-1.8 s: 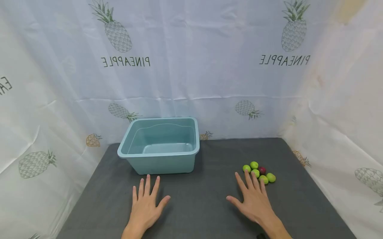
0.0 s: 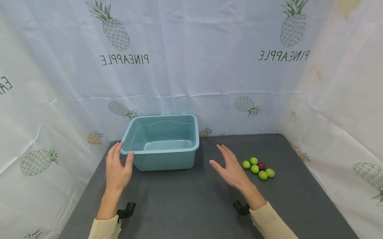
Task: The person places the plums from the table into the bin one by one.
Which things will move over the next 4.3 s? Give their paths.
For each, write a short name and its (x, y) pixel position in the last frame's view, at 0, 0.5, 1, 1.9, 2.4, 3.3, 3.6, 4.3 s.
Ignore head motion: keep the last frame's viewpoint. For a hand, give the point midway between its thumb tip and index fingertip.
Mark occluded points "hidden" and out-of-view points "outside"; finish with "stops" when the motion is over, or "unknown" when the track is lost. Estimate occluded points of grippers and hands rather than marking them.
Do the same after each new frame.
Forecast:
left hand: (125, 149) (122, 140) (117, 141) (121, 140) (122, 139) (124, 140) (125, 141) (127, 144)
right hand: (215, 154) (220, 149) (232, 151) (246, 156) (259, 160) (271, 167) (270, 170) (269, 174)

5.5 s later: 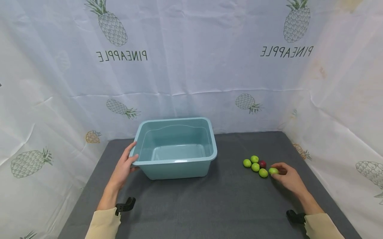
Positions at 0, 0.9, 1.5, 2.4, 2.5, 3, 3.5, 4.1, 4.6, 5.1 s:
light blue plastic bin: (175, 148) (179, 150) (182, 152) (186, 153) (187, 154) (189, 155) (190, 157) (192, 159) (194, 161) (196, 162)
green plum: (274, 172) (266, 170) (262, 167) (256, 158) (256, 157) (253, 152) (248, 146) (243, 143) (239, 142) (235, 139)
left hand: (133, 148) (138, 152) (141, 153) (145, 156) (145, 156) (147, 158) (149, 159) (150, 162) (152, 167) (153, 168)
right hand: (274, 172) (266, 170) (262, 167) (257, 158) (256, 158) (253, 153) (248, 147) (244, 143) (239, 142) (236, 140)

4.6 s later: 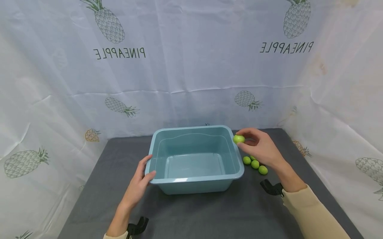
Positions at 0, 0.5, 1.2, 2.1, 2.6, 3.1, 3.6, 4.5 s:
light blue plastic bin: (194, 159) (195, 161) (197, 163) (198, 163) (198, 164) stops
green plum: (239, 139) (235, 137) (218, 130) (198, 135) (191, 137) (191, 150) (190, 159) (171, 180)
right hand: (239, 140) (235, 137) (217, 131) (195, 137) (188, 141) (188, 153) (188, 163) (185, 163)

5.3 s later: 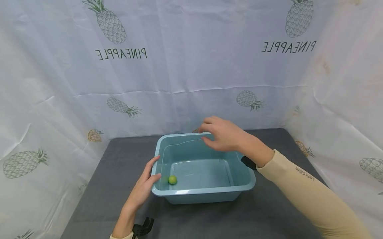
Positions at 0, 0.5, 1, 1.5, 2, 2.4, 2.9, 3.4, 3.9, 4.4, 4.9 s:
green plum: hidden (265, 170) (265, 170) (265, 170) (265, 170) (265, 171) (265, 171) (266, 169) (265, 168) (265, 163) (261, 157)
right hand: (202, 139) (237, 136) (256, 145) (264, 158) (267, 164) (265, 169) (265, 172) (266, 170) (266, 167) (265, 162) (261, 158)

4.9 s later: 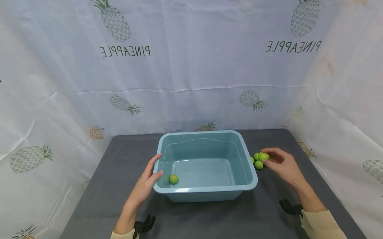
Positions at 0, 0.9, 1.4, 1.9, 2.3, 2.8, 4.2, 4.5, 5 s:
green plum: (263, 157) (255, 143) (247, 135) (235, 132) (221, 133) (208, 134) hidden hidden hidden
right hand: (263, 157) (256, 144) (247, 136) (235, 134) (220, 135) (205, 136) (186, 154) (186, 160) (185, 165)

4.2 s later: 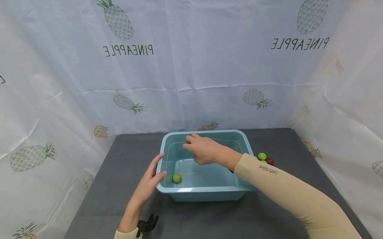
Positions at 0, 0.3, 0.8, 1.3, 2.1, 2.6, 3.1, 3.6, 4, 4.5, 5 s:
right hand: (189, 153) (189, 160) (188, 165) (188, 166) (191, 151) (202, 145) (217, 140) (240, 139) (256, 140) (266, 144) (272, 149)

